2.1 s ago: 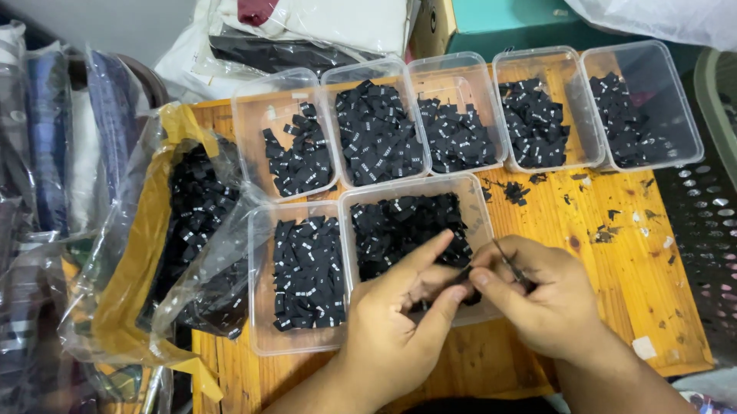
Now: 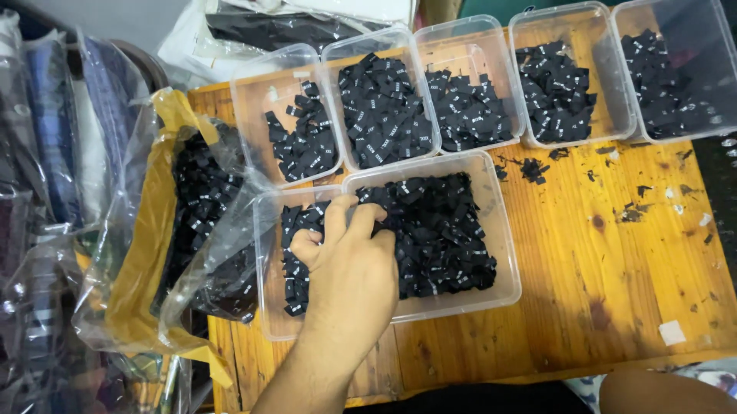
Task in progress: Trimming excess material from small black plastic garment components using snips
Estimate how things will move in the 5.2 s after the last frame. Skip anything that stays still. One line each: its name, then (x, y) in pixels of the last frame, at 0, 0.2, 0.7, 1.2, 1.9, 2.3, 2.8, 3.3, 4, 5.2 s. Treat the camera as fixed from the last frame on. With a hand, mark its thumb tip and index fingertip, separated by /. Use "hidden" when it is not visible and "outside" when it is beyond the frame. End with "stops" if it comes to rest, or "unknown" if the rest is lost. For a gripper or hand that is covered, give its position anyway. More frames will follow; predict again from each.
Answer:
black metal thread snips: hidden hidden (556, 265) (514, 256) (563, 196) (508, 212) (491, 232) (477, 251) (478, 259) (479, 261)
small black garment tag: hidden hidden (421, 253) (433, 270) (399, 236) (406, 232) (414, 236) (426, 243) (425, 251) (425, 253)
left hand: (379, 262)/(386, 263) (410, 243)/(414, 242) (428, 260)/(412, 227) (432, 268)/(426, 243) (398, 244)/(392, 240) (412, 246)/(397, 238) (417, 249)/(401, 227) (415, 252)/(415, 242) (419, 262)/(387, 228) (420, 262)/(387, 232)

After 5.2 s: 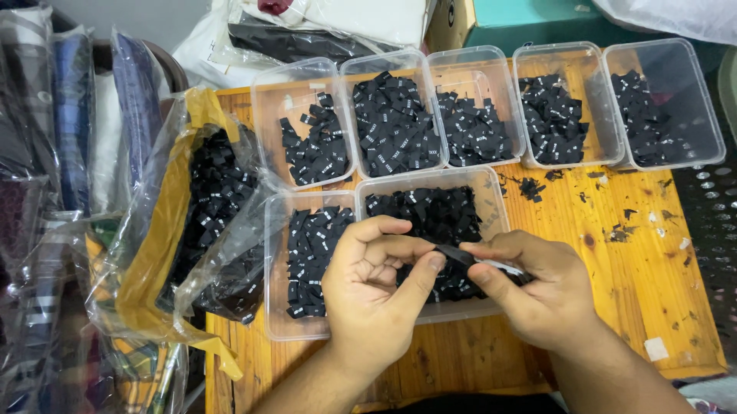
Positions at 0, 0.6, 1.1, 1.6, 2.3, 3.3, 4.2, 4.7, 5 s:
black metal thread snips: (486, 263) (510, 228) (510, 235) (504, 260) (492, 234) (480, 268) (478, 270) stops
small black garment tag: (442, 250) (451, 236) (468, 236) (460, 262) (438, 251) (439, 252) (440, 256) stops
left hand: (437, 258)/(407, 228) (424, 263)/(448, 238) (450, 290)/(460, 224) (461, 279)/(462, 236) (441, 259)/(438, 228) (433, 259)/(433, 251) (433, 263)/(434, 256) stops
right hand: (475, 270)/(470, 251) (514, 248)/(498, 225) (479, 256)/(480, 256) (474, 277)/(484, 282) (506, 253)/(479, 256) (475, 277)/(467, 259) (468, 281)/(466, 260) stops

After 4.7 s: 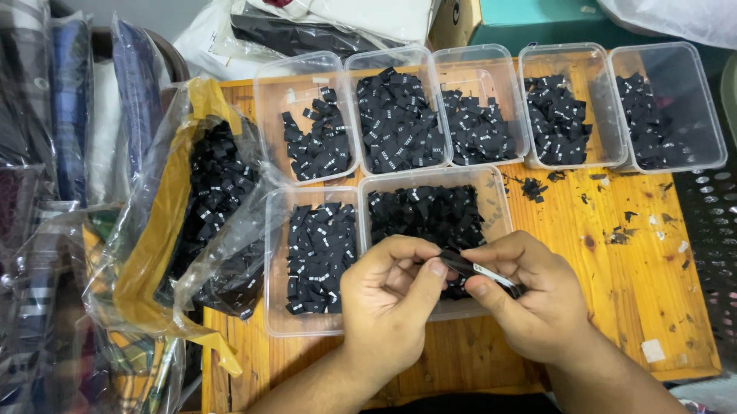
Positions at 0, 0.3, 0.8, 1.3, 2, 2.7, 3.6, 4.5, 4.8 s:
black metal thread snips: (481, 271) (480, 273) (486, 274) (485, 274) (485, 273) (486, 276) (508, 229) (439, 255) (459, 251)
left hand: (439, 263)/(439, 258) (437, 262)/(438, 259) (440, 264)/(442, 258) (440, 264)/(442, 262) (440, 265)/(442, 262) (445, 269)/(448, 269) (312, 260)/(322, 267) (378, 288)/(390, 291) (397, 273)/(398, 279)
right hand: (472, 282)/(474, 257) (471, 285)/(471, 262) (474, 286)/(475, 263) (473, 284)/(476, 264) (476, 284)/(477, 261) (474, 285)/(475, 264) (510, 237)/(514, 223) (444, 273)/(457, 254) (447, 267)/(456, 255)

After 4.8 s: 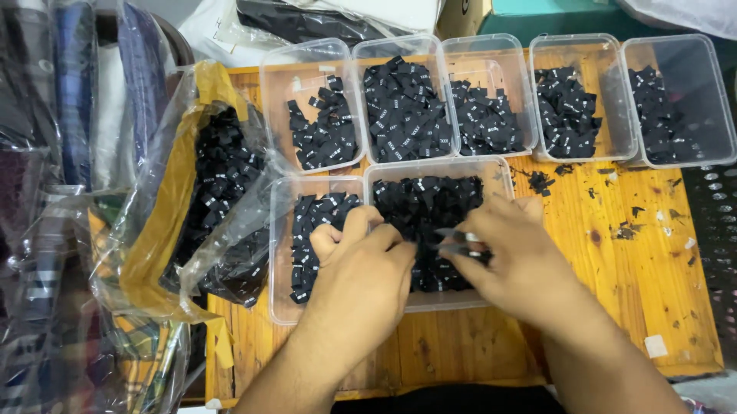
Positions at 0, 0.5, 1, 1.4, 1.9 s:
black metal thread snips: (465, 244) (544, 245) (484, 260) (491, 263) (490, 267)
small black garment tag: (415, 245) (457, 261) (441, 250) (449, 255) (448, 259)
left hand: (403, 264)/(404, 271) (463, 270)/(455, 266) (437, 258)/(438, 247) (441, 262)/(447, 258) (445, 267)/(447, 272)
right hand: (453, 259)/(462, 247) (473, 267)/(532, 261) (493, 267)/(479, 251) (488, 275)/(478, 252) (482, 281)/(473, 254)

